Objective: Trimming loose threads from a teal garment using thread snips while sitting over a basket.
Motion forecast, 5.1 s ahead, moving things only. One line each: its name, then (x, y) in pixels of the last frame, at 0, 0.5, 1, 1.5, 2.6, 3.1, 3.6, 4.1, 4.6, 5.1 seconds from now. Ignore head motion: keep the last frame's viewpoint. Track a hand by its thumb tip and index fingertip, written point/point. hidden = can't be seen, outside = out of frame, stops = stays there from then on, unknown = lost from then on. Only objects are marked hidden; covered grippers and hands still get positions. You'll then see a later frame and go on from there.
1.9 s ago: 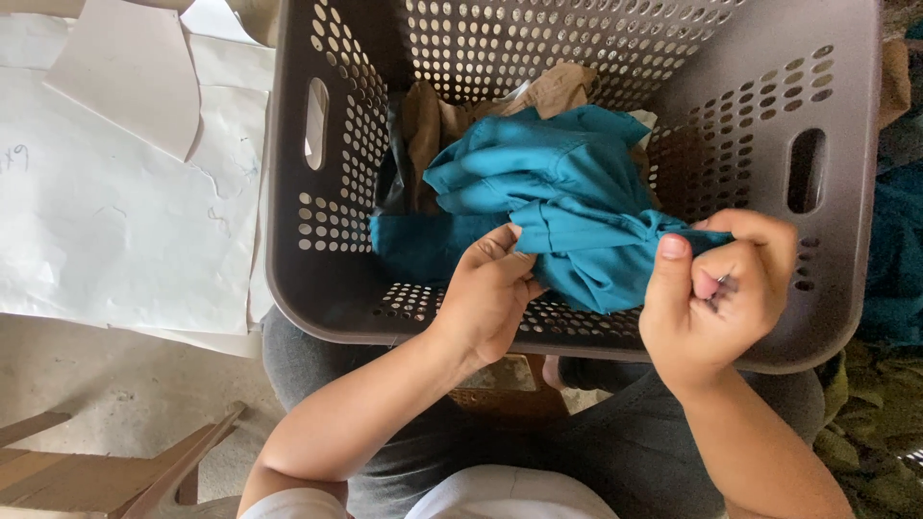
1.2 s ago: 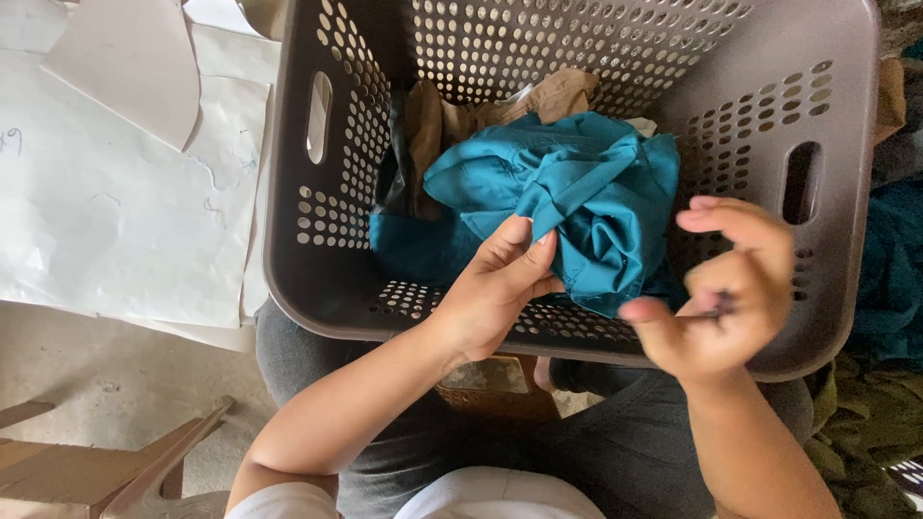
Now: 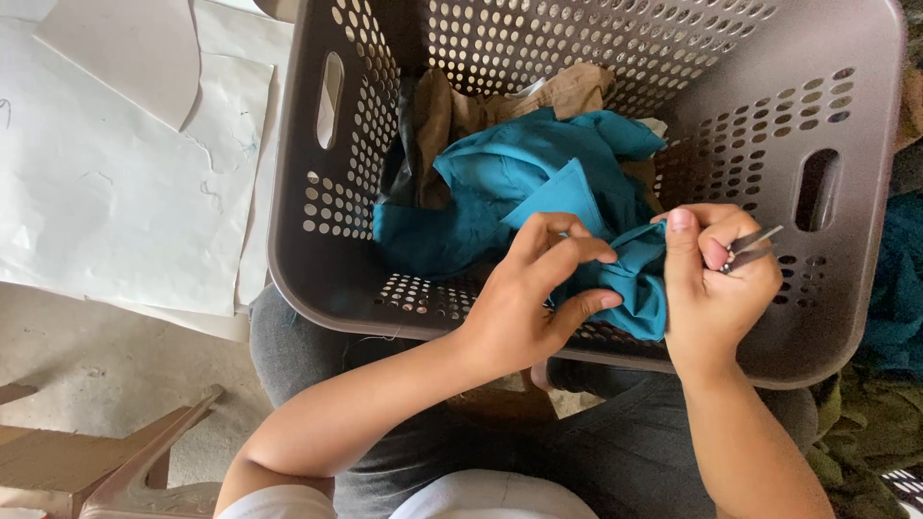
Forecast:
teal garment: (541, 209) (538, 207) (552, 206) (559, 217) (553, 220) (546, 219) (538, 217) (537, 219) (543, 214) (574, 203)
metal thread snips: (747, 249) (730, 255) (720, 229) (761, 256) (786, 287) (725, 330) (694, 373) (685, 375) (697, 321) (710, 301)
left hand: (613, 299)/(612, 256) (559, 282)/(593, 301) (588, 270)/(573, 242) (516, 224)/(538, 243) (593, 329)/(610, 301) (571, 281)/(586, 301) (589, 277)/(561, 321) (595, 289)/(558, 328) (585, 278)/(598, 284) (583, 297)/(594, 297)
right hand: (683, 212)/(711, 269) (674, 227)/(702, 280) (629, 271)/(705, 258) (675, 248)/(719, 268) (700, 258)/(757, 287) (625, 304)/(710, 335) (610, 316)/(669, 359) (619, 307)/(681, 358) (646, 284)/(688, 326) (691, 312)/(684, 315)

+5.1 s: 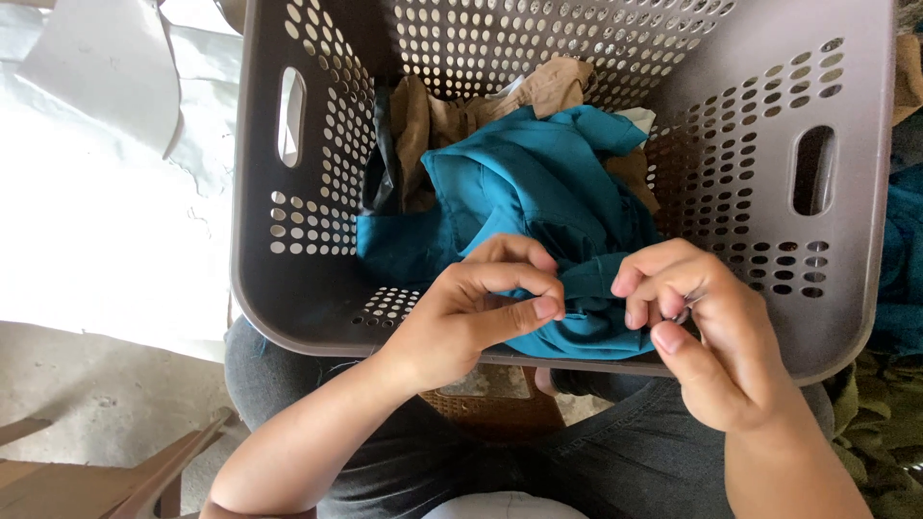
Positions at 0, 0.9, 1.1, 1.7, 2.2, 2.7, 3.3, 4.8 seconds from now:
metal thread snips: (687, 307) (677, 268) (674, 256) (668, 266) (707, 301) (639, 315) (649, 276) (598, 330)
left hand: (550, 309)/(563, 310) (543, 331)/(585, 292) (562, 313)/(599, 293) (553, 305)/(559, 318) (539, 289)/(549, 304) (509, 276)/(521, 294) (576, 320)/(561, 287) (533, 296)/(535, 304)
right hand: (666, 321)/(661, 323) (612, 285)/(664, 307) (609, 290)/(668, 295) (594, 299)/(663, 298) (689, 281)/(697, 303) (608, 326)/(595, 279) (616, 282)/(612, 282) (579, 340)/(567, 309)

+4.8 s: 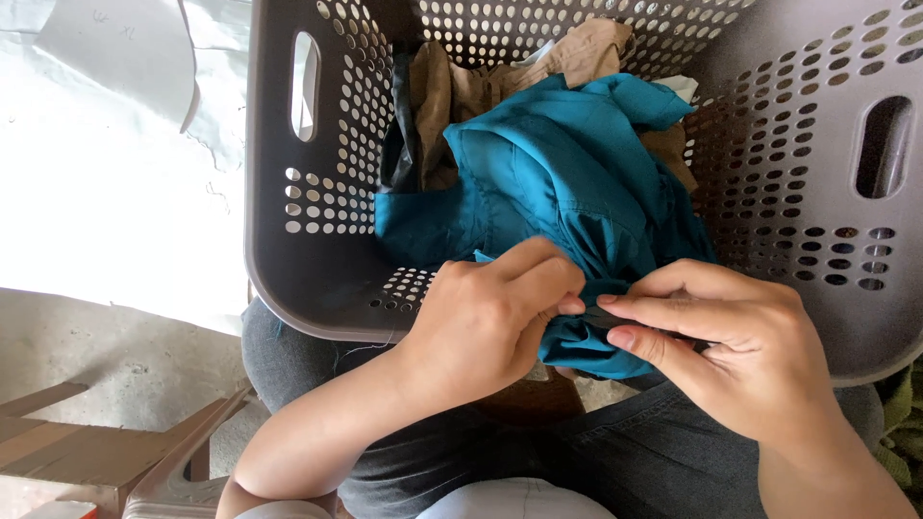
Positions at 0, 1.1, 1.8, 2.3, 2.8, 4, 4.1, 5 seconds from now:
teal garment: (560, 202) (566, 204) (548, 207) (543, 204) (542, 201) (538, 195) (538, 194) (552, 191)
metal thread snips: (635, 323) (759, 296) (745, 292) (762, 269) (766, 261) (621, 284) (617, 281) (768, 348)
left hand: (563, 285)/(566, 294) (532, 236)/(539, 263) (576, 308)/(588, 289) (554, 289)/(563, 296) (577, 308)/(576, 313) (570, 277)/(590, 280) (564, 277)/(588, 277) (627, 406)/(574, 303)
right hand: (612, 333)/(600, 300) (657, 341)/(661, 259) (643, 306)/(640, 294) (675, 296)/(672, 279) (683, 277)/(678, 260) (620, 290)/(626, 284) (629, 293)/(633, 279) (655, 305)/(721, 311)

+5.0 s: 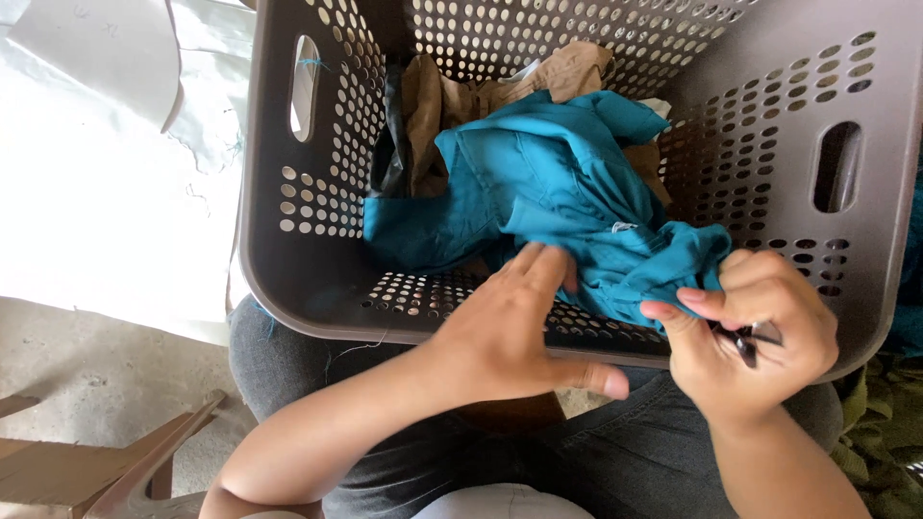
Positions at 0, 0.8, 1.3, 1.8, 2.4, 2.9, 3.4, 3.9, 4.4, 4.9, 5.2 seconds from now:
teal garment: (548, 195) (541, 200) (546, 203) (530, 210) (533, 210) (529, 212) (526, 204) (522, 197) stops
metal thread snips: (746, 340) (804, 354) (783, 357) (750, 324) (820, 297) (731, 374) (857, 339) (631, 288) stops
left hand: (619, 396)/(567, 301) (494, 260)/(579, 223) (620, 329)/(587, 276) (589, 321)/(612, 297) (607, 322)/(612, 299) (607, 308)/(579, 294) (588, 283)/(569, 277) (580, 280)/(573, 270) (580, 282)/(574, 272) (581, 286)/(578, 269) (581, 285)/(583, 266)
right hand: (643, 302)/(703, 308) (695, 323)/(759, 354) (646, 314)/(735, 361) (652, 274)/(711, 336) (684, 291)/(764, 305) (601, 326)/(710, 367) (917, 388)/(841, 312) (626, 297)/(641, 263) (628, 288)/(636, 265) (624, 290)/(634, 257) (624, 288)/(632, 258)

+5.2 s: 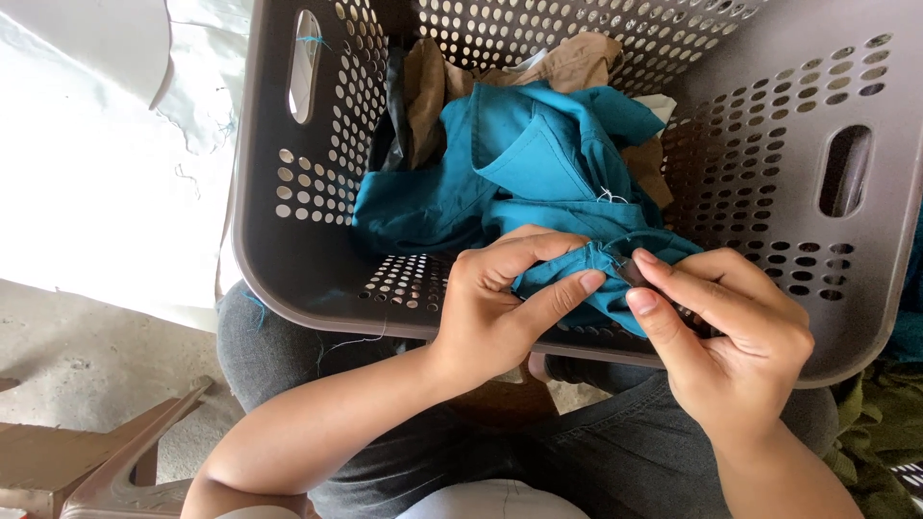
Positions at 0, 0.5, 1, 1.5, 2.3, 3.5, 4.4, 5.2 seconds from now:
right hand: (638, 288)/(647, 257) (640, 284)/(646, 260) (639, 289)/(653, 260) (647, 286)/(657, 267) (657, 285)/(676, 264) (638, 280)/(655, 262) (632, 288)/(652, 271) (638, 284)/(658, 272)

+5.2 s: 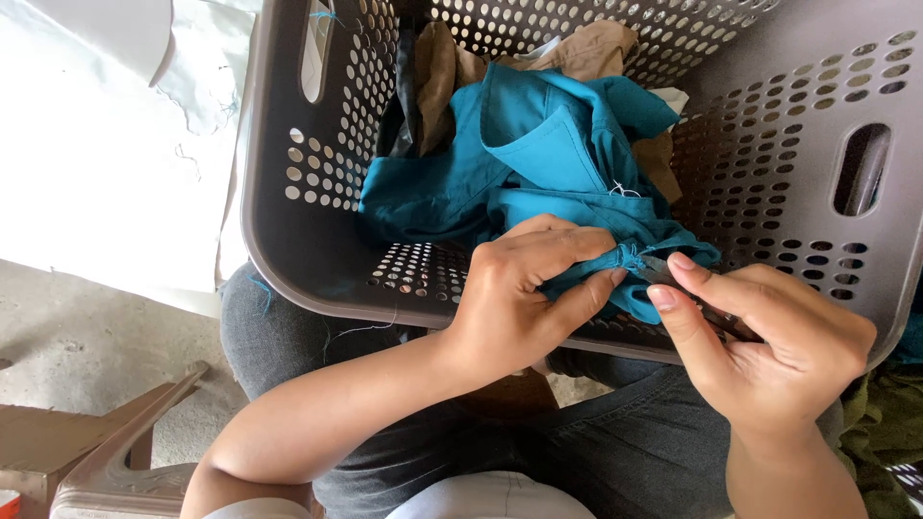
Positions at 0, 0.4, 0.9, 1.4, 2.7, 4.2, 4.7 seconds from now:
teal garment: (539, 179) (540, 179) (552, 188) (568, 182) (606, 166) (784, 115) (748, 110)
metal thread snips: (666, 277) (700, 275) (816, 273) (794, 256) (754, 214) outside (882, 220)
left hand: (618, 275)/(618, 254) (617, 270)/(612, 252) (630, 292)/(633, 274) (638, 287)/(636, 270) (658, 263)/(650, 255) (870, 212)/(852, 184) (871, 240)/(856, 205)
right hand: (660, 276)/(681, 264) (687, 277)/(708, 245) (765, 246)/(750, 244) (747, 230)/(720, 241) (719, 213)/(685, 243) outside (917, 248)/(911, 155)

